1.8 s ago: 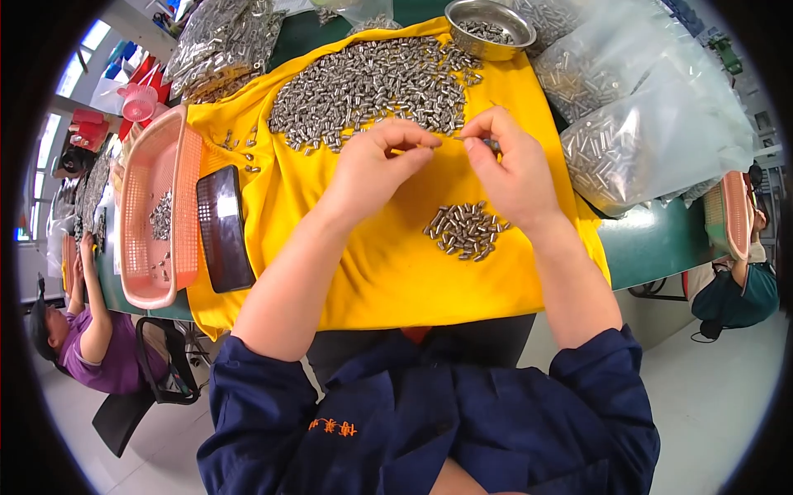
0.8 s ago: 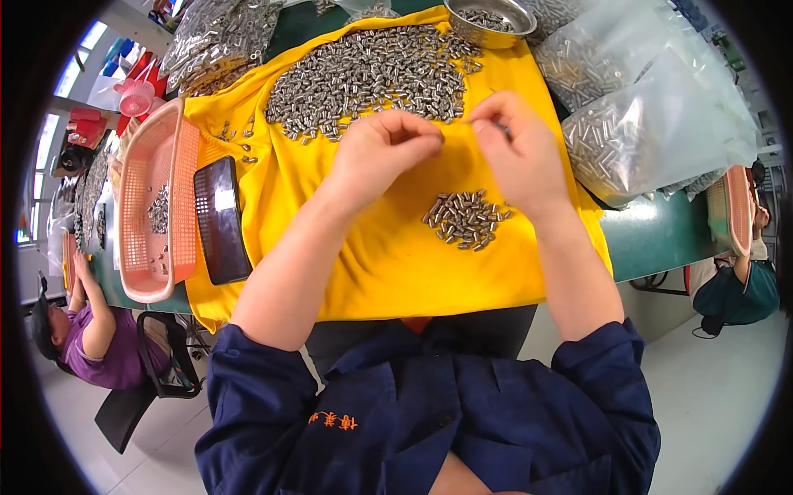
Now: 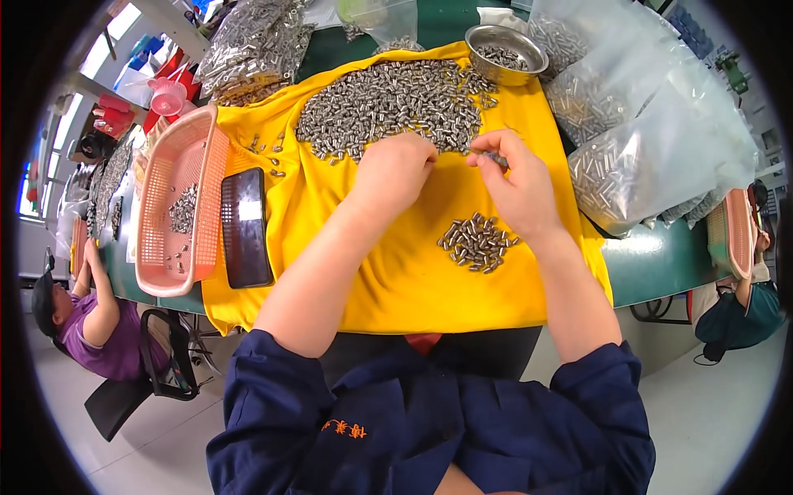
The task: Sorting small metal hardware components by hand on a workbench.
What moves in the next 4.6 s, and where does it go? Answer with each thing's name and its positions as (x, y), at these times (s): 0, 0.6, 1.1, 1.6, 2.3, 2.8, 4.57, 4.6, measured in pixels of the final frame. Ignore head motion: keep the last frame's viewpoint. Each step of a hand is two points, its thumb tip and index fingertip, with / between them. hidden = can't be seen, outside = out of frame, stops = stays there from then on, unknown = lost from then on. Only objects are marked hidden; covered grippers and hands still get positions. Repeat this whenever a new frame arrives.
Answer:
thin metal pin tool: (487, 155) (488, 161) (488, 161) (483, 168) (478, 176) (494, 153) (508, 145) (507, 144)
left hand: (427, 162)/(427, 157) (450, 160)/(455, 154) (449, 159)/(455, 154) (451, 162)/(456, 158) (448, 181)/(449, 171) (441, 170)/(442, 166) (447, 155)/(453, 148) (447, 156)/(454, 149)
right hand: (482, 158)/(477, 147) (476, 161)/(475, 158) (479, 163)/(478, 159) (475, 172)/(477, 166) (470, 175)/(471, 171) (485, 155)/(485, 152) (499, 142)/(498, 137) (498, 144)/(495, 139)

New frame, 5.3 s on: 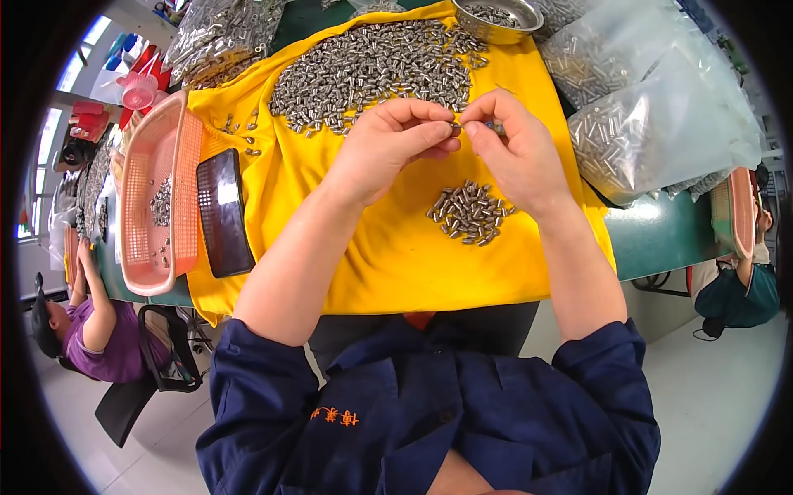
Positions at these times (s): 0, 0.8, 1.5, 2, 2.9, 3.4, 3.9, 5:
thin metal pin tool: (482, 125) (484, 122) (482, 129) (514, 108) (495, 111) (486, 127) stops
small metal cap: (455, 129) (442, 118) (455, 129) hidden hidden hidden hidden hidden
left hand: (440, 123)/(446, 115) (430, 120)/(440, 113) (439, 121)/(447, 118) (447, 150)/(452, 143) (430, 115)/(434, 108) (440, 130)/(449, 118) (443, 135)/(449, 125) (440, 125)/(445, 120)
right hand: (472, 127)/(469, 122) (475, 126)/(473, 120) (475, 130)/(473, 123) (504, 109)/(504, 102) (486, 116)/(485, 107) (475, 127)/(473, 122) stops

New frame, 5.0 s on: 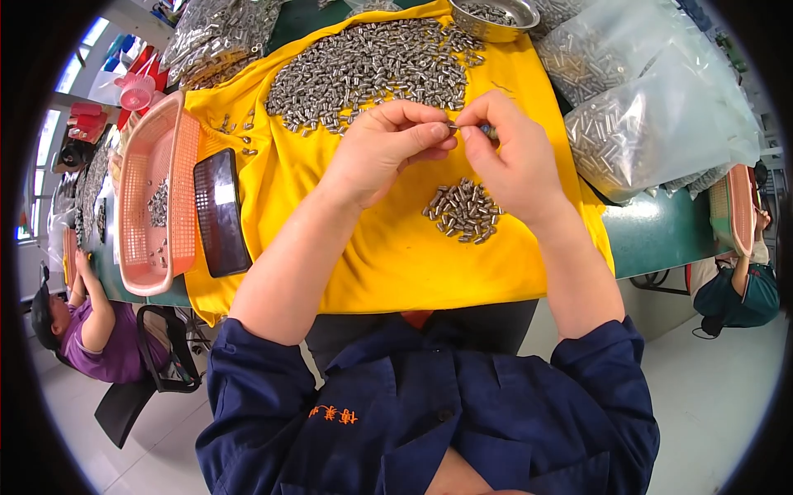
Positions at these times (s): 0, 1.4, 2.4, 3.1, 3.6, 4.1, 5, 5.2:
thin metal pin tool: (478, 127) (480, 123) (490, 117) (482, 125) (510, 108) (501, 101) (474, 130) (471, 132)
left hand: (436, 123)/(440, 118) (433, 128)/(440, 114) (428, 136)/(436, 129) (435, 125)/(443, 116) (435, 140)/(440, 132) (437, 112)/(446, 108) (428, 131)/(434, 123) (430, 132)/(435, 128)
right hand: (469, 130)/(467, 123) (469, 125)/(466, 120) (479, 119)/(476, 112) (469, 127)/(466, 122) (492, 110)/(490, 105) (494, 98)/(491, 90) (460, 131)/(458, 127) (463, 134)/(460, 130)

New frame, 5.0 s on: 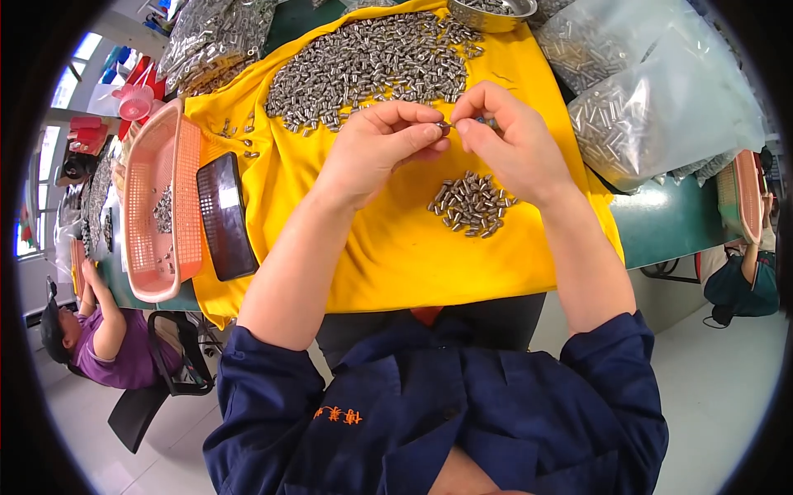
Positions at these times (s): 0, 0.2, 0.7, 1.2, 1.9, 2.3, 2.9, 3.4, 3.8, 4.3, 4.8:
thin metal pin tool: (475, 123) (472, 125) (468, 129) (485, 111) (471, 128) (508, 97) (507, 91) (489, 109) (481, 120) (496, 106) (481, 114)
small metal cap: (445, 127) (444, 129) (435, 125) (427, 120) (447, 130) (412, 110) hidden hidden hidden hidden hidden
left hand: (429, 126)/(435, 118) (431, 127)/(435, 122) (434, 138)/(439, 126) (420, 125)/(424, 114) (434, 125)/(437, 115) (415, 116)/(418, 111) (400, 116)/(409, 108) (437, 122)/(438, 110) (441, 126)/(445, 116) (429, 129)/(438, 118) (430, 121)/(437, 108)
right hand: (460, 124)/(458, 120) (464, 127)/(460, 124) (460, 133)/(459, 129) (474, 115)/(473, 108) (464, 129)/(462, 123) (489, 102)/(484, 97) (493, 90)/(490, 83) (479, 111)/(476, 107) (471, 123)/(469, 119) (479, 109)/(477, 105) (469, 117)/(467, 114)

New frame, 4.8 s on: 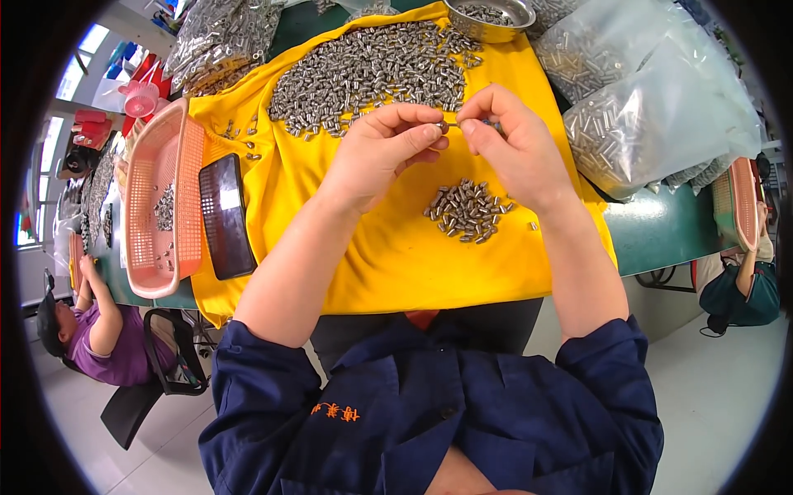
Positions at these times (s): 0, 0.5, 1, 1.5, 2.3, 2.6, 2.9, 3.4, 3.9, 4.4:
thin metal pin tool: (478, 123) (473, 129) (480, 126) (477, 129) (475, 130) (465, 136) (486, 103) (513, 81) (509, 94) (491, 107)
left hand: (428, 128)/(435, 116) (437, 131)/(441, 121) (430, 124)/(435, 114) (434, 131)/(439, 120) (440, 131)/(443, 122) (436, 135)/(441, 127) (377, 119)/(382, 114) (404, 114)/(408, 103) (418, 102)/(427, 92) (420, 104)/(429, 93)
right hand: (466, 125)/(464, 122) (465, 132)/(465, 127) (473, 129)/(472, 122) (468, 129)/(466, 125) (467, 133)/(465, 126) (458, 139)/(458, 134) (475, 107)/(475, 102) (500, 86)/(498, 83) (495, 92)/(493, 86) (479, 107)/(476, 101)

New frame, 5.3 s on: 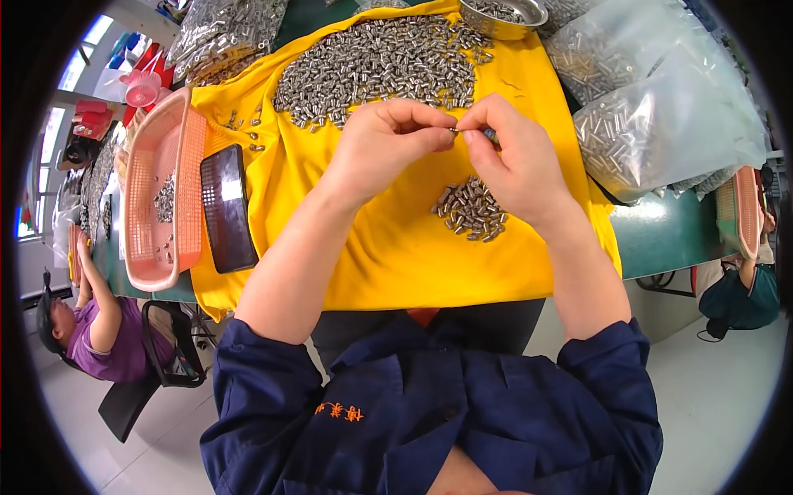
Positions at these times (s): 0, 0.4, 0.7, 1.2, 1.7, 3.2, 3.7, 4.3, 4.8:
thin metal pin tool: (480, 131) (495, 117) (495, 115) (487, 124) (484, 131) (498, 108) (486, 124) (481, 125) (493, 114)
small metal cap: (452, 131) (434, 123) (441, 125) (454, 128) (455, 131) hidden hidden hidden hidden
left hand: (446, 132)/(450, 122) (430, 130)/(437, 119) (436, 139)/(444, 128) (438, 125)/(443, 114) (442, 128)/(446, 122) (428, 103)/(432, 95) (440, 118)/(450, 108) (446, 124)/(450, 117) (428, 131)/(440, 119)
right hand: (473, 134)/(470, 127) (483, 117)/(482, 110) (484, 117)/(481, 107) (474, 126)/(470, 119) (472, 133)/(470, 126) (485, 109)/(481, 103) (473, 125)/(469, 122) (473, 127)/(474, 123) (482, 117)/(477, 112)

